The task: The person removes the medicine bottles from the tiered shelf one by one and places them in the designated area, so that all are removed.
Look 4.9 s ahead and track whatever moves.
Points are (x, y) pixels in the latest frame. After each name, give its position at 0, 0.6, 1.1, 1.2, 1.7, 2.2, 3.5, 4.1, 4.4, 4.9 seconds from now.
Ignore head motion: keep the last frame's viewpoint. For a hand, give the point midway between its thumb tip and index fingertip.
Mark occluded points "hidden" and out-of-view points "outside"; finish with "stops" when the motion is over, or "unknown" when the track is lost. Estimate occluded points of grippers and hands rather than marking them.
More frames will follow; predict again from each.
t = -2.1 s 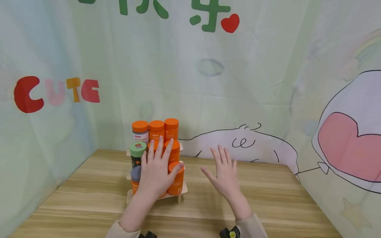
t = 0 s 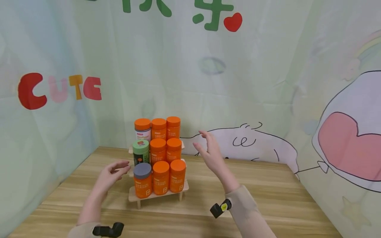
small orange bottle: (173, 128) (173, 128) (173, 128) (173, 128) (173, 128) (186, 130) (193, 165) stops
right hand: (189, 136) (176, 121) (169, 122) (168, 123) (166, 125) (180, 124) (186, 158) (185, 161) (187, 159) (191, 150)

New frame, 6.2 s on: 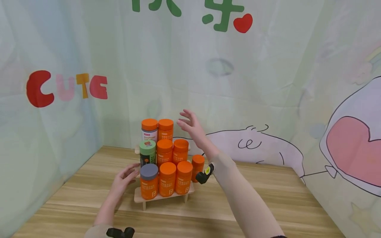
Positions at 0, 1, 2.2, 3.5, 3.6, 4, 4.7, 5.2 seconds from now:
small orange bottle: (166, 130) (166, 130) (167, 129) (207, 134) (209, 136) (213, 146) (214, 161) (211, 167)
right hand: (174, 116) (158, 122) (160, 127) (200, 128) (201, 130) (205, 140) (206, 155) (203, 160)

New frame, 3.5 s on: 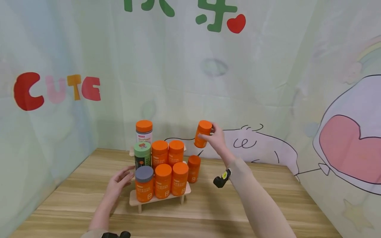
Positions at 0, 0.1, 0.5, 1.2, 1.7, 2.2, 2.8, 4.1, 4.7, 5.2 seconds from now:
small orange bottle: (202, 134) (204, 136) (208, 146) (209, 162) (206, 167) (206, 169) (206, 169) (203, 167) stops
right hand: (195, 128) (197, 131) (200, 141) (201, 155) (199, 161) (198, 162) (197, 162) (201, 150) (192, 135) (176, 122)

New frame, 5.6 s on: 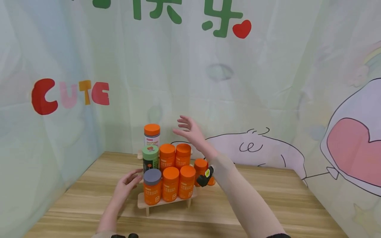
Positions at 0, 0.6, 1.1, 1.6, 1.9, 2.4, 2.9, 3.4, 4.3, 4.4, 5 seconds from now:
white-labelled bottle with orange cap: (152, 136) (152, 136) (152, 136) (152, 136) (153, 136) (162, 131) (186, 126) (207, 132) (229, 148) (230, 151) (228, 164)
right hand: (170, 123) (154, 122) (145, 127) (144, 132) (144, 132) (155, 124) (180, 119) (200, 124) (221, 141) (222, 143) (220, 157)

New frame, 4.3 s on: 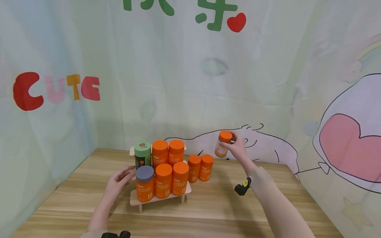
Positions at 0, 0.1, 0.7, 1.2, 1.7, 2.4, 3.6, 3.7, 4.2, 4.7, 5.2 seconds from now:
white-labelled bottle with orange cap: (223, 144) (224, 147) (222, 160) (220, 166) (219, 169) stops
right hand: (215, 137) (216, 139) (214, 153) (212, 158) (211, 161) (211, 161) (201, 140) (199, 139) (183, 138) (171, 143) (168, 148)

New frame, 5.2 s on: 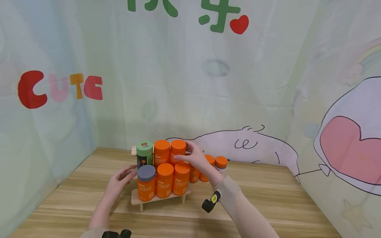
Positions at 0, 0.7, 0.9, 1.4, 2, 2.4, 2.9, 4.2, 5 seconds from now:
large orange bottle: (178, 152) (179, 152) (181, 153) (195, 151) (225, 149) (239, 152) (237, 167) (233, 173) (233, 172)
right hand: (169, 148) (171, 147) (172, 147) (187, 142) (218, 139) (231, 145) (229, 158) (225, 166) (225, 165)

